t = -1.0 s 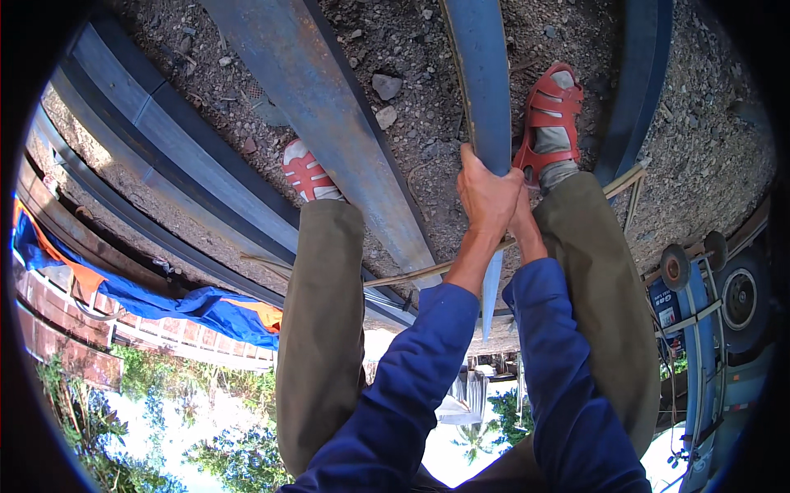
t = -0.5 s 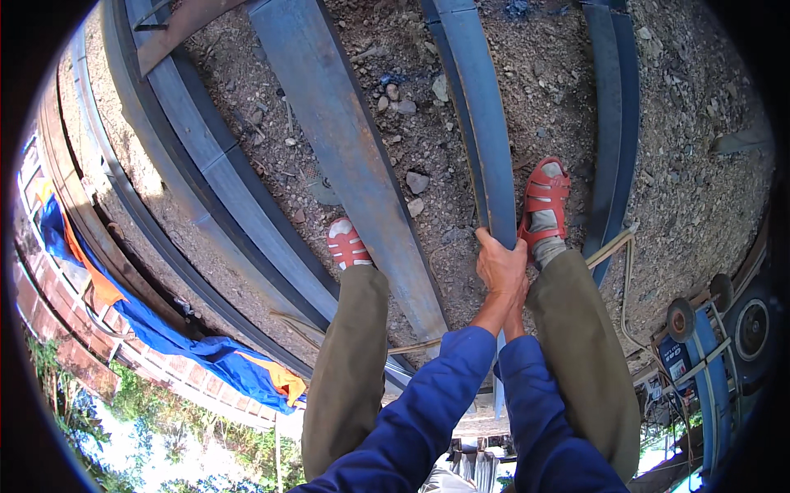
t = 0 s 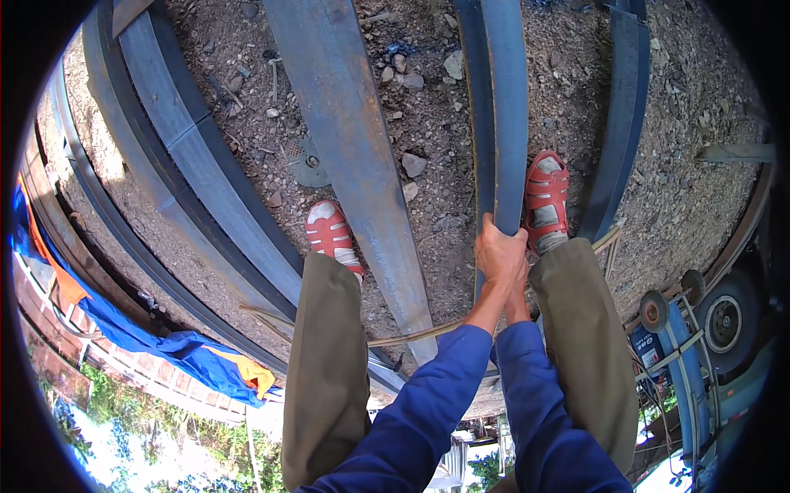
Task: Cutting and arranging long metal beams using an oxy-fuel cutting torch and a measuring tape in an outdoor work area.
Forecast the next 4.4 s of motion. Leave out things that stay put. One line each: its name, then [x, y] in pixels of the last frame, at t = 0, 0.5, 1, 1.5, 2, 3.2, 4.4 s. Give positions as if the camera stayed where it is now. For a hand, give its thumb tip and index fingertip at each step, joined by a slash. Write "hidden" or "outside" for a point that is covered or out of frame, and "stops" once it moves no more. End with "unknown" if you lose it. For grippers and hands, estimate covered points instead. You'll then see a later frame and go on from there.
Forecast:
narrow blue-gray steel channel beam: [502, 148] [545, 155] [530, 144] [523, 179] [515, 159] [609, 164] hidden
small black plastic case: hidden hidden hidden hidden [425, 129] [425, 124] outside
left hand: [516, 228]/[497, 220] [531, 236]/[513, 229] [529, 214]/[515, 204] [502, 228]/[489, 230] [526, 219]/[494, 206] [450, 183]/[438, 149] [386, 429]/[378, 411]
right hand: [486, 255]/[493, 249] [516, 266]/[520, 266] [510, 242]/[514, 239] [521, 261]/[528, 245] [518, 306]/[535, 295] [489, 251]/[521, 224] unknown

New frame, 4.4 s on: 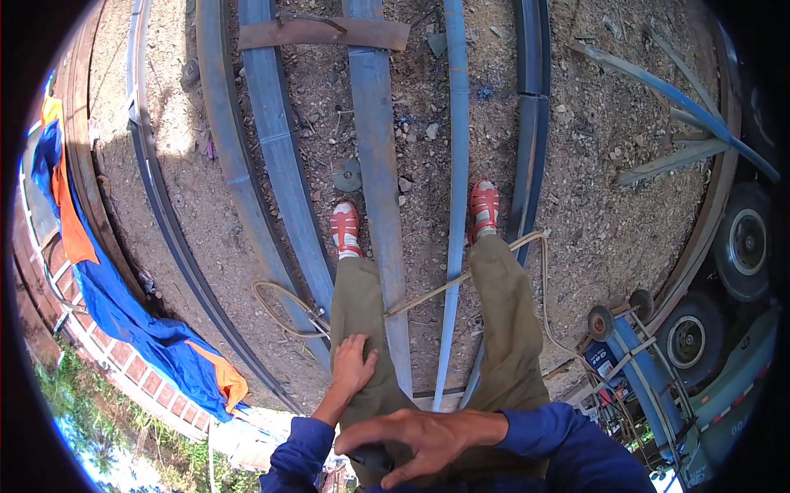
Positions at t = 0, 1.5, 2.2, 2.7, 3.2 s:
small black plastic case: [370, 461] hidden hidden [131, 362] [153, 275]
left hand: [374, 355]/[369, 340] outside unknown

